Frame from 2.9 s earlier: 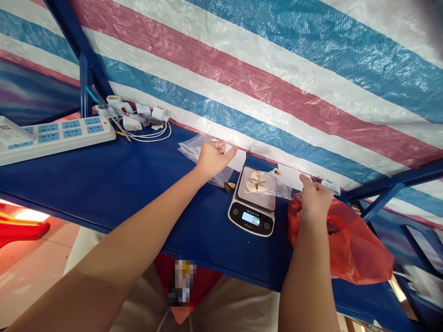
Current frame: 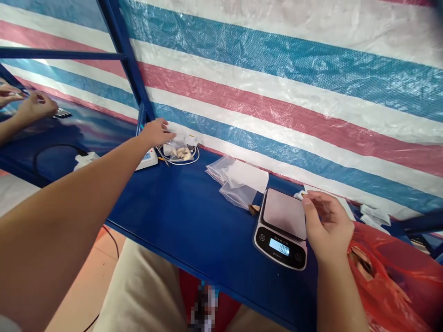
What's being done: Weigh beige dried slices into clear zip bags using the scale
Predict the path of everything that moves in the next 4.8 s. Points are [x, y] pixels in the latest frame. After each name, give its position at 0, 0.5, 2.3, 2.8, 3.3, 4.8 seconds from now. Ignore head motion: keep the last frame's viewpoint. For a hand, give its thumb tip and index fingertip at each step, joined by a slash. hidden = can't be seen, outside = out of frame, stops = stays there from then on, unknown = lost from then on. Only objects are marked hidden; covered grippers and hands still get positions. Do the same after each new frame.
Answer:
clear zip bag: hidden hidden [185, 221] [185, 229] [175, 223] hidden
left hand: [184, 133]/[169, 127] [234, 180]/[240, 169] [162, 226]/[171, 215] [165, 226]/[173, 220] [164, 227]/[170, 223] [279, 221]/[297, 192]
right hand: [304, 199]/[307, 194] [305, 198]/[304, 195] [440, 309]/[417, 299] unknown

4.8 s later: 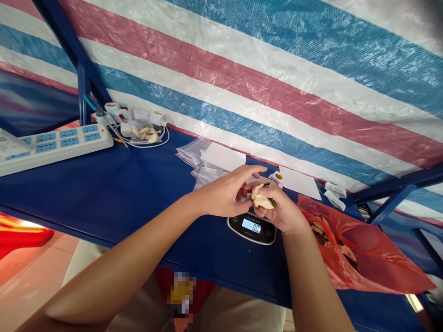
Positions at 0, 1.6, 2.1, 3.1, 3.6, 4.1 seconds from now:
clear zip bag: hidden [249, 197] [246, 195] [208, 192] stops
handful of beige dried slices: [262, 198] hidden [268, 183] [257, 184] stops
left hand: [250, 202]/[268, 172] [250, 209]/[264, 177] [251, 205]/[257, 168] [251, 199]/[254, 176] [249, 196]/[251, 177] [247, 194]/[248, 181]

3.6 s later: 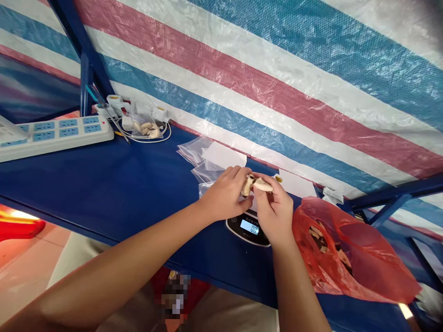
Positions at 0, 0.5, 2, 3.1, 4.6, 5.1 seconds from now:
clear zip bag: [206, 191] [206, 191] [218, 213] [235, 197] [208, 219] [204, 192]
handful of beige dried slices: [257, 185] [258, 183] [255, 180] [266, 175] stops
left hand: [249, 197]/[252, 179] [248, 195]/[249, 182] [256, 193]/[242, 187] [237, 184]/[242, 187] [213, 195]/[204, 197] [206, 194]/[207, 195]
right hand: [256, 185]/[253, 175] [260, 184]/[254, 178] [260, 180]/[252, 179] [270, 176]/[258, 177] [280, 178]/[263, 174] [276, 181]/[264, 175]

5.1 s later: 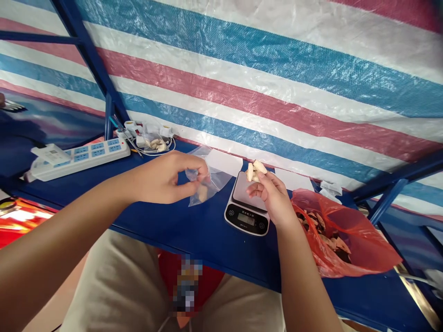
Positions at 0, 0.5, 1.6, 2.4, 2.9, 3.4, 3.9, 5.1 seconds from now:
clear zip bag: [201, 188] [210, 197] [201, 213] [237, 199] [258, 189] [266, 193] [267, 193] [268, 189]
handful of beige dried slices: [256, 172] [241, 178] [201, 216] [233, 203] [255, 188] [265, 193] stops
left hand: [199, 184]/[201, 186] [202, 191]/[210, 197] [193, 201]/[200, 209] [219, 173]/[219, 179] [222, 153]/[221, 158] [219, 157]/[218, 161] [223, 159]/[208, 167] [226, 163]/[219, 164]
right hand: [258, 173]/[250, 170] [241, 180]/[242, 178] [215, 201]/[212, 204] [246, 187]/[252, 197] [283, 172]/[286, 181] [290, 195]/[291, 202] [302, 211]/[303, 214] [275, 184]/[288, 182]

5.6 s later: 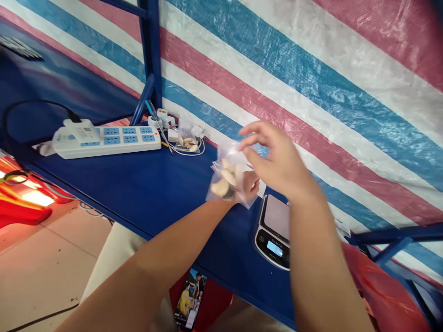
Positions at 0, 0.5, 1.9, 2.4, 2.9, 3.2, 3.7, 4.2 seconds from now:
clear zip bag: [230, 175] [184, 143] stops
handful of beige dried slices: [225, 182] [183, 147] stops
right hand: [248, 149]/[239, 137] [251, 153]/[246, 150] unknown

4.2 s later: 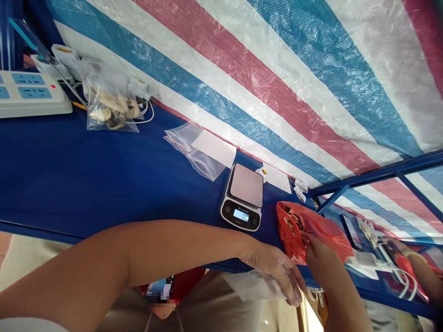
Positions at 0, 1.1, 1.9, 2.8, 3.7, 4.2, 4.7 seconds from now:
clear zip bag: [258, 285] [260, 282] [260, 272] stops
handful of beige dried slices: hidden hidden [294, 250] [314, 250] [302, 248] [314, 244] [260, 272]
left hand: [282, 307]/[302, 295] [290, 299]/[301, 280] [302, 276]/[299, 267] [304, 278]/[299, 268] [303, 276]/[300, 270] [304, 269]/[303, 263] [299, 272]/[299, 266]

